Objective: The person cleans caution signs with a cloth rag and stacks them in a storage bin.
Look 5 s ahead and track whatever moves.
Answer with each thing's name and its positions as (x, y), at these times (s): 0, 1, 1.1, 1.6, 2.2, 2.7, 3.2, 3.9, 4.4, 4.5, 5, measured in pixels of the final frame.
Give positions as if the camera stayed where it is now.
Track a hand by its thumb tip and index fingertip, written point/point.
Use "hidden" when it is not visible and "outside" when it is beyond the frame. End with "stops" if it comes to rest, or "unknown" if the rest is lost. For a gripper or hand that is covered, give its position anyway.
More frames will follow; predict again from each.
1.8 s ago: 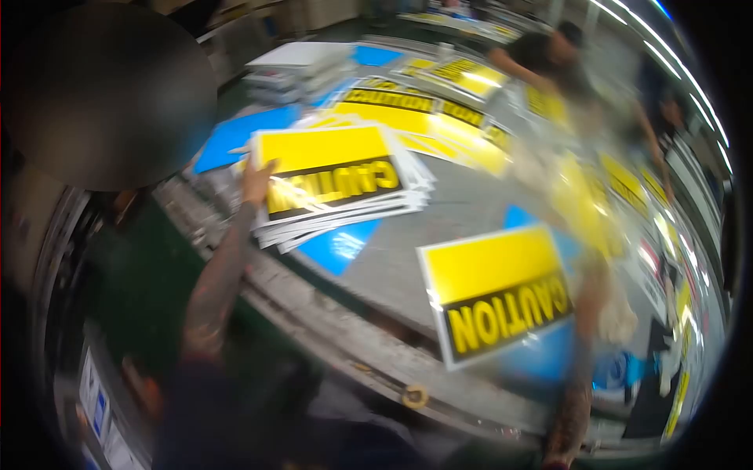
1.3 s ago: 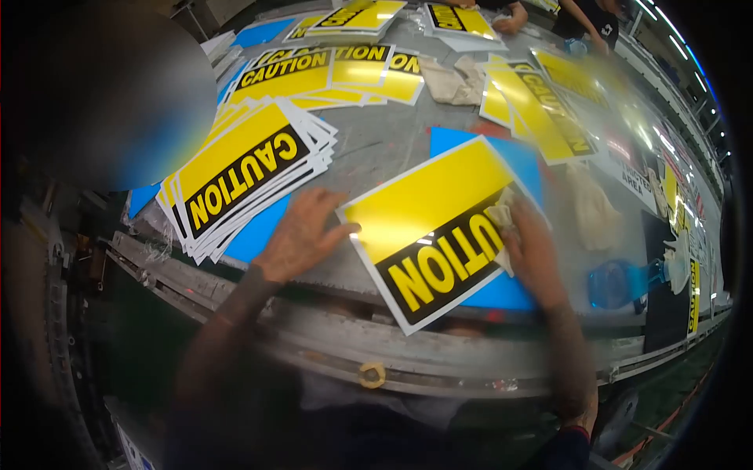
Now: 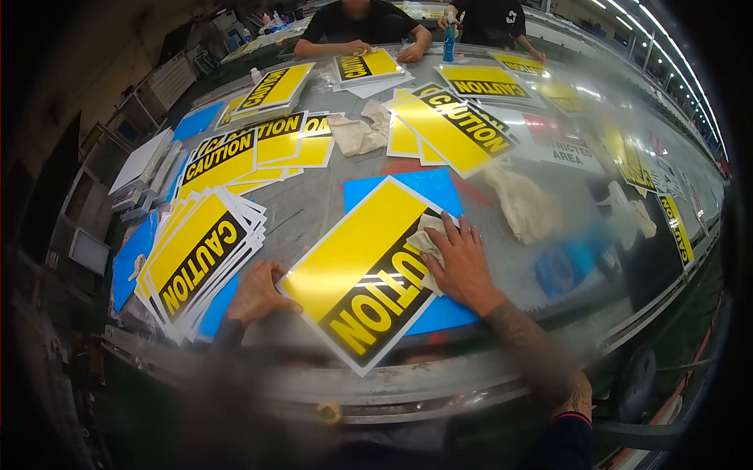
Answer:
off-white cloth rag: (428, 239) (430, 244) (430, 240) (414, 237) (398, 255) (383, 262) (450, 238) (416, 232) (313, 300) (346, 275) (370, 252)
yellow caution sign: (369, 270) (348, 253) (341, 262) (359, 262) (366, 257) (373, 259) (372, 260) (365, 259) stops
left hand: (300, 312)/(282, 276) (280, 252)/(284, 238) (276, 251)/(285, 241) (319, 286)/(323, 275) (319, 288)/(320, 273) (321, 290)/(320, 274) (319, 294)/(320, 281) (320, 288)/(323, 278) (301, 268)/(333, 273) (304, 272)/(334, 274) (307, 272)/(333, 277)
right hand: (427, 256)/(431, 231) (431, 252)/(435, 224) (434, 251)/(435, 225) (415, 240)/(412, 214) (402, 260)/(399, 235) (379, 278)/(380, 249) (449, 256)/(455, 227) (409, 250)/(410, 223) (332, 322)/(310, 297) (356, 295)/(343, 271) (373, 267)/(368, 244)

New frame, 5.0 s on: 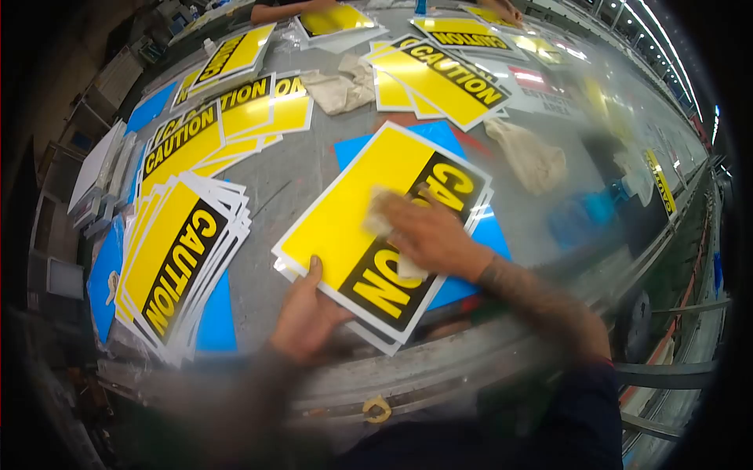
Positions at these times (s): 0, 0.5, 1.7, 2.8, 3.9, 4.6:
off-white cloth rag: (384, 221) (438, 183) (446, 187) (446, 187) (418, 159) (401, 204)
left hand: (316, 256)/(344, 256) (334, 267)/(343, 258) (330, 269)/(345, 256) (330, 272)/(341, 259) stops
right hand: (391, 238)/(381, 212) (434, 165)/(430, 144) (490, 319)/(482, 313) (515, 293)/(514, 287) (430, 175)/(425, 147) (411, 220)/(410, 188)

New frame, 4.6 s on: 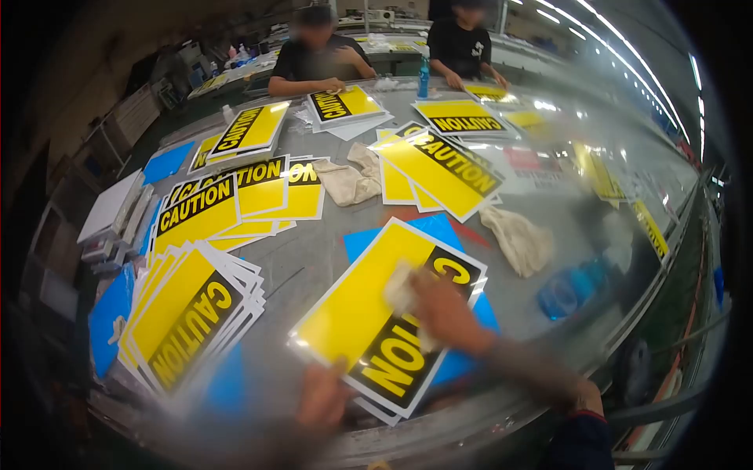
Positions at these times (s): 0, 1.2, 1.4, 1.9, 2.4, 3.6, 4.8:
off-white cloth rag: (404, 293) (453, 265) (361, 353) (376, 314) (425, 268) (298, 335) (430, 262)
left hand: (342, 356)/(344, 343) (337, 354)/(343, 346) (336, 354)/(349, 345) (335, 350)/(351, 343) (338, 353)/(349, 346) (348, 364)/(346, 346) (354, 369)/(353, 350)
right hand: (412, 308)/(412, 280) (457, 277)/(460, 252) (379, 378)/(366, 343) (389, 337)/(384, 300) (426, 286)/(426, 259) (319, 348)/(303, 328) (437, 283)/(435, 257)

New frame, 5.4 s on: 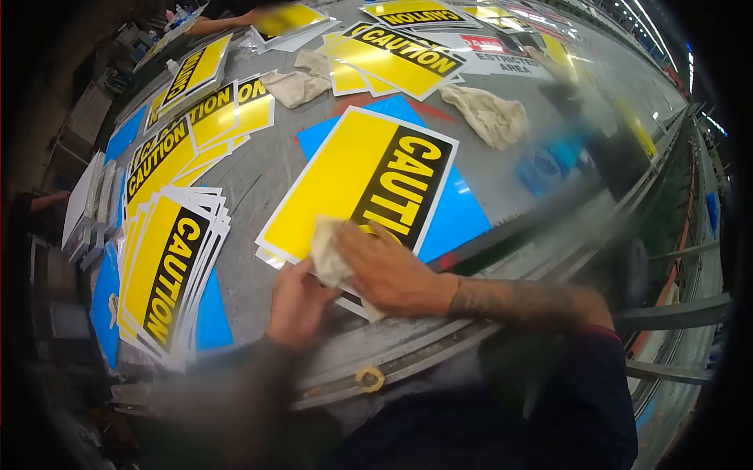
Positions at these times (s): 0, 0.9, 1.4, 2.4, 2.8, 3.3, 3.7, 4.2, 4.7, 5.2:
off-white cloth rag: (332, 253) (403, 131) (397, 188) (379, 136) (381, 148) (447, 192) (451, 182) (439, 207) (437, 215) (438, 224)
yellow caution sign: (359, 197) (353, 205) (355, 207) (348, 206) (345, 206) (152, 238) (162, 276) stops
left hand: (313, 254)/(318, 241) (334, 269)/(329, 248) (337, 273)/(330, 248) (337, 271)/(328, 251) (336, 270)/(329, 243) (125, 315)/(120, 307) (133, 319)/(110, 318) (307, 278)/(262, 241) (297, 262)/(256, 237) (280, 257)/(246, 231)
right hand: (351, 278)/(339, 241) (407, 156)/(403, 136) (409, 212)/(407, 182) (389, 146)/(387, 126) (396, 163)/(389, 146) (449, 167)/(445, 172) (456, 162)/(449, 170) (439, 189)/(436, 187) (436, 205)/(431, 194) (436, 219)/(427, 203)

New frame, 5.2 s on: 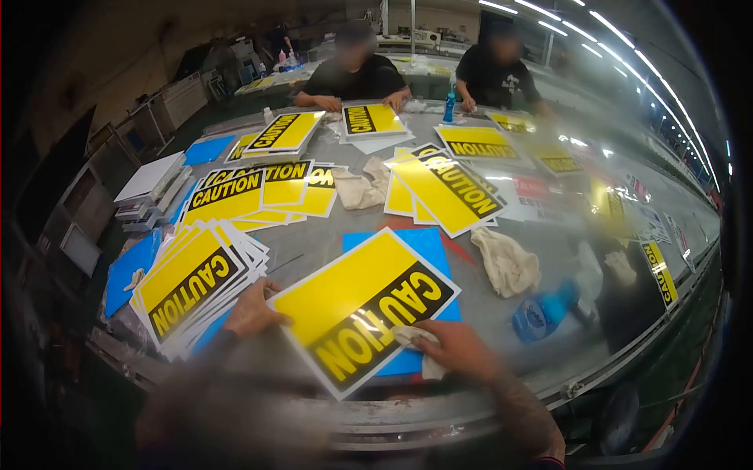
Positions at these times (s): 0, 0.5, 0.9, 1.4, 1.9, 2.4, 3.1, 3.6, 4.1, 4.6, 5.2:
off-white cloth rag: (419, 345) (417, 343) (414, 338) (411, 267) (345, 306) (342, 299) (406, 261) (371, 272) (387, 304) (390, 311) (362, 292)
yellow caution sign: (362, 309) (351, 289) (359, 290) (352, 298) (367, 302) (372, 298) (363, 304) stops
left hand: (291, 322)/(274, 291) (264, 275)/(279, 258) (298, 305)/(304, 290) (302, 306)/(317, 300) (317, 313)/(341, 320) (316, 311)/(342, 318) (332, 331)/(342, 325) (332, 334)/(339, 323) (331, 330)/(338, 326) (329, 332)/(338, 333) (330, 332)/(338, 322)
right hand: (417, 342)/(418, 327) (413, 339)/(411, 322) (413, 334)/(413, 317) (416, 288)/(425, 264) (353, 336)/(343, 310) (341, 327)/(341, 299) (402, 284)/(403, 261) (379, 290)/(374, 270) (390, 324)/(388, 303) (389, 335)/(392, 310) (368, 319)/(364, 298)

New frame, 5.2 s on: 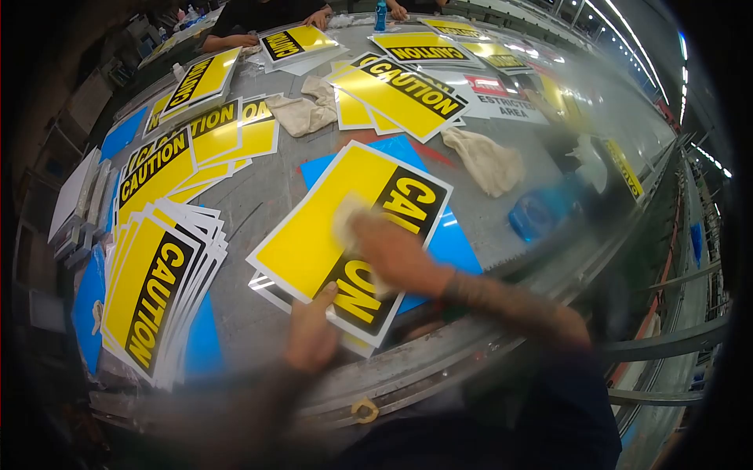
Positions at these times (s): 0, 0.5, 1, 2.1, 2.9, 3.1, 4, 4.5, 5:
off-white cloth rag: (349, 226) (309, 265) (396, 193) (402, 178) (347, 239) (349, 250) (332, 208) (338, 192) (348, 170)
left hand: (332, 285)/(333, 270) (276, 264)/(321, 250) (282, 264)/(323, 251) (320, 279)/(330, 271) (321, 279)/(331, 267) (328, 285)/(331, 270) stops
right hand: (366, 254)/(354, 232) (333, 299)/(316, 268) (394, 196)/(394, 178) (406, 202)/(405, 176) (358, 278)/(354, 239) (355, 297)/(351, 255) (349, 231)/(334, 206) (339, 213)/(337, 187) (344, 204)/(342, 180)

